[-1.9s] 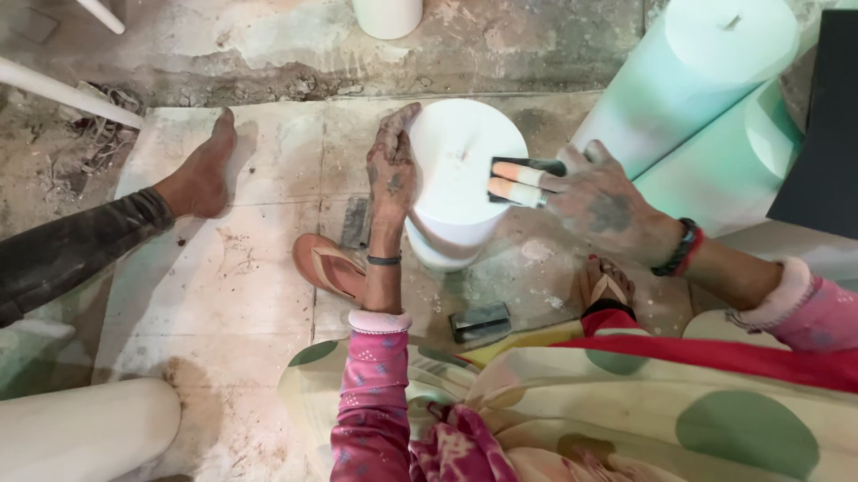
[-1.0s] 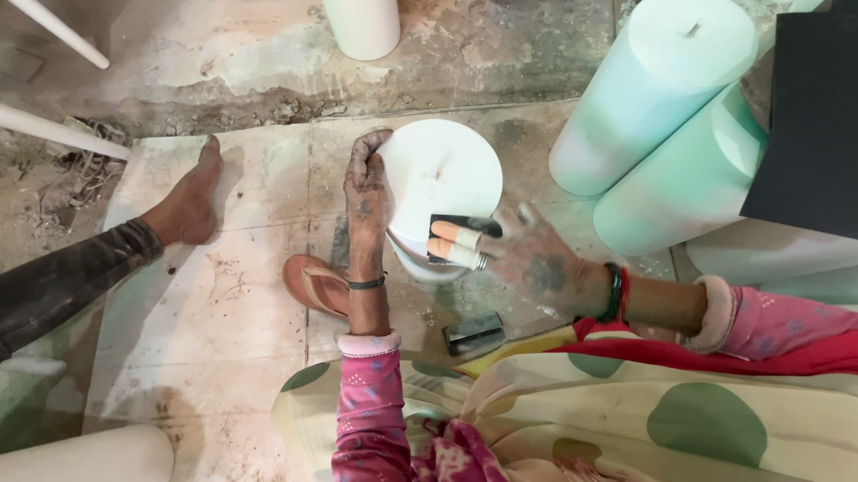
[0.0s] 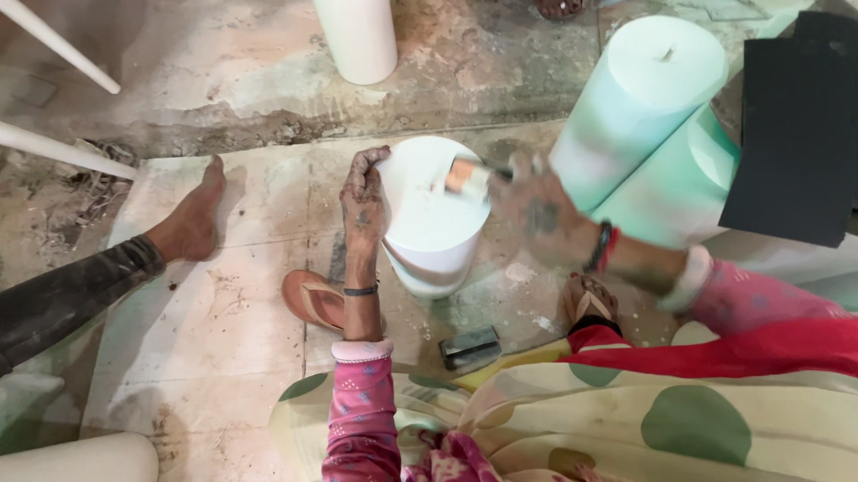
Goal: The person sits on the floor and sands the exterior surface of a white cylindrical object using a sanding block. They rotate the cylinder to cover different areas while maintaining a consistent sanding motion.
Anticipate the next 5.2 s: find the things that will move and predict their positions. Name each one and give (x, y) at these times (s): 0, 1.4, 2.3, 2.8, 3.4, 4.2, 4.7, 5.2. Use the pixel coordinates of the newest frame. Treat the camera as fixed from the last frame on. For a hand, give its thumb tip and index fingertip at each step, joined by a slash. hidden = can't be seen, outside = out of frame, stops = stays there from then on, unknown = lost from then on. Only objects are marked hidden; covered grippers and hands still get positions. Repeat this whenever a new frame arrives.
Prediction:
white cylinder: (432, 217) (431, 217) (426, 207) (428, 210) (426, 209) (428, 207) (426, 213) (387, 279)
small black sanding pad: (473, 178) (474, 139) (451, 208) (440, 150) (447, 184) (457, 172) (394, 222) (330, 274)
left hand: (374, 154)/(390, 135) (370, 151)/(385, 132) (371, 157)/(370, 120) (365, 174)/(372, 137) (365, 170)/(377, 140) (368, 169)/(379, 139) (424, 174)/(355, 135) unknown
right hand: (497, 207)/(492, 203) (519, 121)/(496, 124) (475, 237)/(440, 193) (466, 156)/(447, 150) (471, 193)/(438, 182) (489, 190)/(476, 177) (451, 137)/(426, 138) (352, 279)/(339, 258)

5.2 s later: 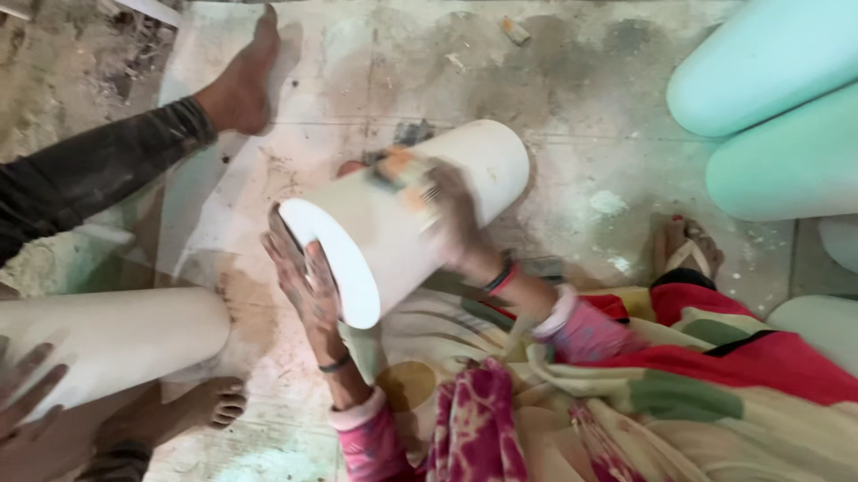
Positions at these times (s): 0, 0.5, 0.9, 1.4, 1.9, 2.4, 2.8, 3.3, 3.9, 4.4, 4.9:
white cylinder: (456, 186) (409, 241) (396, 242) (406, 245) (447, 242) (443, 261) (440, 258) (456, 236) (465, 245) (439, 258) (431, 249)
small black sanding pad: (393, 171) (375, 219) (468, 121) (424, 199) (349, 310) (468, 161) (448, 177) (356, 286) (362, 308) (429, 198) (493, 131)
right hand: (418, 182)/(404, 153) (389, 234)/(374, 202) (464, 139)/(468, 102) (436, 222)/(424, 192) (393, 309)/(377, 287) (473, 174)/(461, 153) (462, 196)/(447, 182) (411, 290)/(391, 280) (410, 303)/(391, 294) (441, 202)/(426, 188) (505, 148)/(498, 118)

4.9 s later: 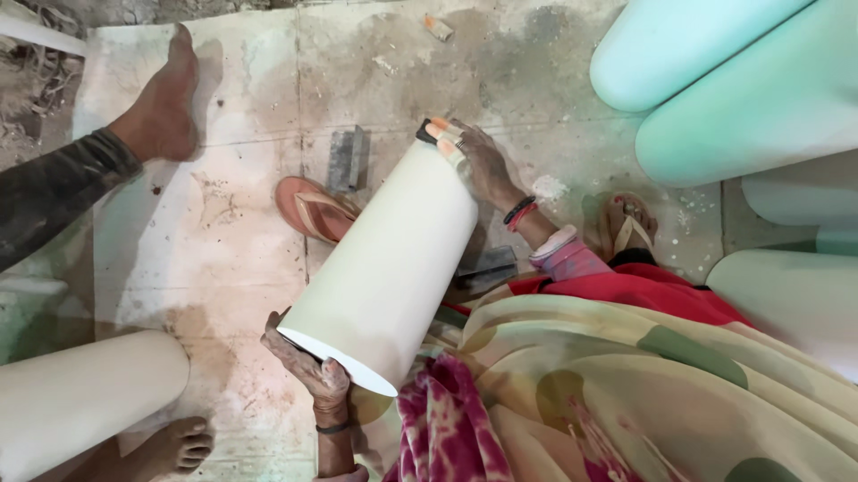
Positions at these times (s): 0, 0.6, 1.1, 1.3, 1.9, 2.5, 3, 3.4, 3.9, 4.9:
white cylinder: (386, 262) (378, 261) (378, 250) (370, 251) (364, 249) (364, 247) (369, 240) (364, 249) (380, 265) (396, 246)
small black sanding pad: (434, 134) (428, 146) (386, 242) (441, 124) (438, 144) (437, 152) (350, 276) (412, 126) (418, 140) (389, 150)
left hand: (334, 359)/(278, 315) (327, 346)/(270, 310) (310, 330)/(263, 308) (306, 326)/(260, 300) (299, 334)/(259, 305) (291, 332)/(255, 302) (292, 334)/(257, 306) (303, 333)/(259, 301) (331, 347)/(271, 307) (354, 302)/(288, 278)
right hand: (448, 149)/(437, 119) (436, 173)/(427, 148) (402, 267)/(390, 240) (444, 136)/(437, 109) (441, 164)/(448, 130) (436, 167)/(444, 131) (366, 293)/(355, 275) (424, 143)/(416, 120) (437, 144)/(429, 130) (409, 154)/(412, 143)

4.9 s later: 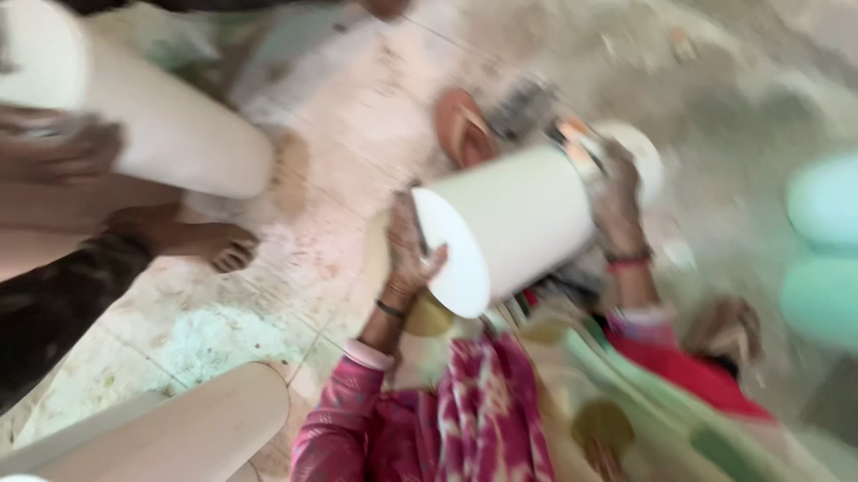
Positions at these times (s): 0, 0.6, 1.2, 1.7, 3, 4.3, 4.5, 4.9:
white cylinder: (523, 221) (538, 198) (529, 199) (531, 220) (531, 223) (516, 232) (510, 222) (527, 232)
small black sanding pad: (566, 135) (573, 121) (573, 117) (578, 130) (569, 137) (504, 209) (631, 143) (689, 206)
left hand: (451, 242)/(412, 184) (470, 221)/(428, 164) (466, 216)/(425, 160) (432, 261)/(438, 219) (436, 235)/(416, 200) (410, 244)/(400, 206) (410, 237)/(399, 197) (421, 241)/(411, 200)
right hand: (583, 150)/(590, 143) (580, 126)/(577, 113) (581, 124)/(585, 110) (592, 144)/(591, 131) (577, 153)/(577, 136) (524, 233)/(530, 202) (634, 167)/(640, 139) (713, 204)/(697, 184)

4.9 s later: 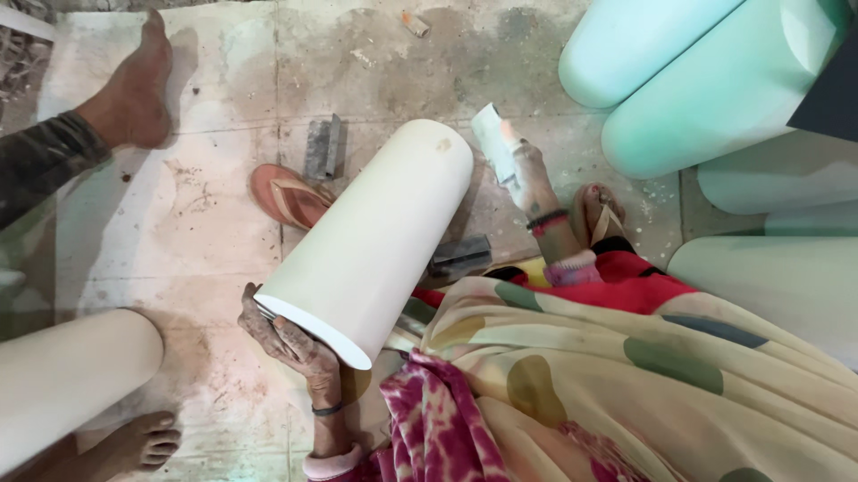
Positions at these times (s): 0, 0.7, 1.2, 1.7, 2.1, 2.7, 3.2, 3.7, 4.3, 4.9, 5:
small black sanding pad: (492, 137) (451, 137) (443, 133) (447, 139) (444, 169) (444, 150) (446, 161) (443, 171) (455, 137) stops
right hand: (504, 125)/(487, 116) (469, 173)/(465, 154) (465, 162)/(458, 154) (470, 172)/(464, 161) (469, 208)/(459, 185) (466, 184)/(463, 174) (462, 193)/(459, 189) (462, 204)/(460, 197) (464, 164)/(465, 163) (464, 159)/(461, 158) (465, 171)/(459, 162)

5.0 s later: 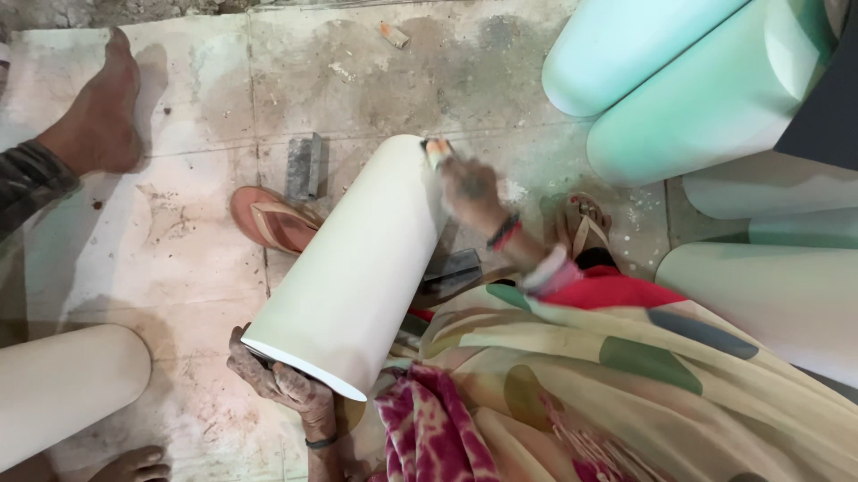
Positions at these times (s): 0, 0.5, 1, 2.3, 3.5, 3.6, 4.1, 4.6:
white cylinder: (355, 266) (352, 265) (353, 265) (340, 253) (332, 245) stops
small black sanding pad: (433, 149) (427, 138) (422, 131) (376, 259) (365, 257) (396, 185) (375, 219) (361, 255)
left hand: (233, 373)/(208, 331) (197, 394)/(167, 348) (276, 361)/(243, 322) (254, 356)/(223, 322) (252, 351)/(212, 327) (252, 346)/(212, 324) (254, 347)/(214, 326) (256, 352)/(212, 329)
right hand: (449, 184)/(443, 174) (442, 167)/(439, 162) (440, 160)/(434, 151) (384, 272)/(384, 261) (381, 278)/(374, 261) (402, 227)/(407, 217) (386, 247)/(395, 237) (379, 273)/(379, 260)

